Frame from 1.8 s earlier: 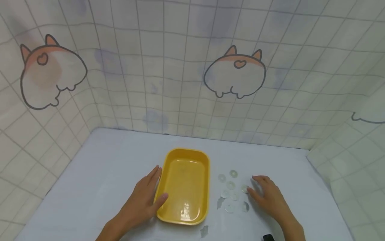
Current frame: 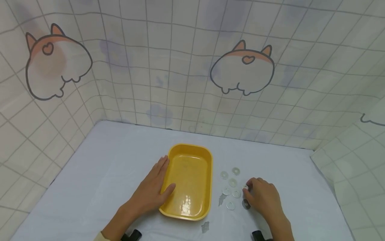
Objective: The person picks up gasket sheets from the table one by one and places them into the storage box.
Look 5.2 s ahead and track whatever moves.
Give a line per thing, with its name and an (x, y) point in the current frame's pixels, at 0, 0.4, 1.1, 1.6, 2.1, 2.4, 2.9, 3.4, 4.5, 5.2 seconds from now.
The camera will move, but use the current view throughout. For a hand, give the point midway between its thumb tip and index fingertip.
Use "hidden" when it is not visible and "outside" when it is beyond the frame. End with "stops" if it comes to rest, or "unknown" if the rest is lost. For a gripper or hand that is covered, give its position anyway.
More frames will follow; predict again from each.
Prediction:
round metal washer gasket: (247, 187) (248, 189) (247, 188) (247, 187) (241, 180) (237, 175) (230, 172) (224, 171) (210, 171) (207, 168)
right hand: (243, 186) (244, 187) (244, 187) (244, 185) (239, 178) (234, 173) (227, 172) (221, 170) (208, 170) (205, 168)

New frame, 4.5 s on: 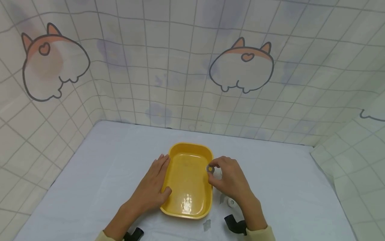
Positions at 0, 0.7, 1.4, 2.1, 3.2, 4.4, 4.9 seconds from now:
round metal washer gasket: (211, 169) (207, 166) (197, 162) (195, 160) (186, 164) stops
right hand: (208, 169) (206, 166) (196, 162) (194, 160) (193, 156) (220, 174) (233, 184)

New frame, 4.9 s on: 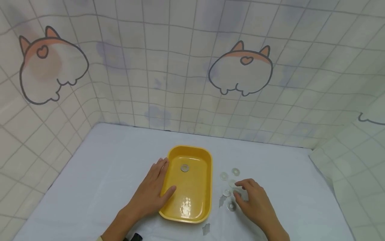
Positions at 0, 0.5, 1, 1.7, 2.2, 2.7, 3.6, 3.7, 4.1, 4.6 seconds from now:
right hand: (232, 187) (242, 195) (242, 201) stops

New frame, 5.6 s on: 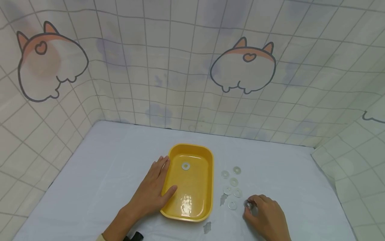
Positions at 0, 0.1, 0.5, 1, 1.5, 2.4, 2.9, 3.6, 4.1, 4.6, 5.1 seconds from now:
round metal washer gasket: (248, 204) (248, 204) (248, 204) (247, 202) (246, 199) (242, 192) (238, 189) (234, 183) (230, 179) (225, 176) (217, 172)
right hand: (245, 202) (244, 202) (244, 202) (244, 201) (243, 196) (239, 191) (235, 187) (230, 182) (226, 178) (221, 175) (214, 171)

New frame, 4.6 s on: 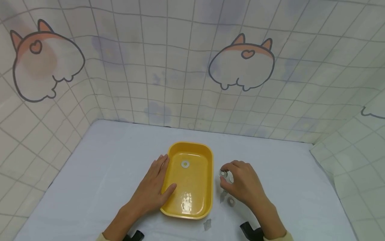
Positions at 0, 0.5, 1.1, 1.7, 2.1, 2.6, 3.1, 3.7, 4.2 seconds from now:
round metal washer gasket: (224, 173) (216, 170) (207, 164) (202, 161) (199, 158) (196, 155) (193, 159) (194, 163) (194, 163)
right hand: (220, 172) (214, 169) (206, 164) (201, 160) (199, 157) (196, 154) (194, 152) (198, 153) (202, 155)

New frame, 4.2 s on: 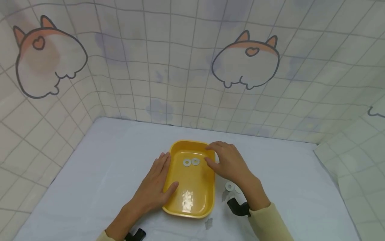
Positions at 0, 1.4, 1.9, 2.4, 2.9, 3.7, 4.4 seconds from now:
right hand: (204, 153) (227, 185) (227, 194) (228, 197) (230, 198) stops

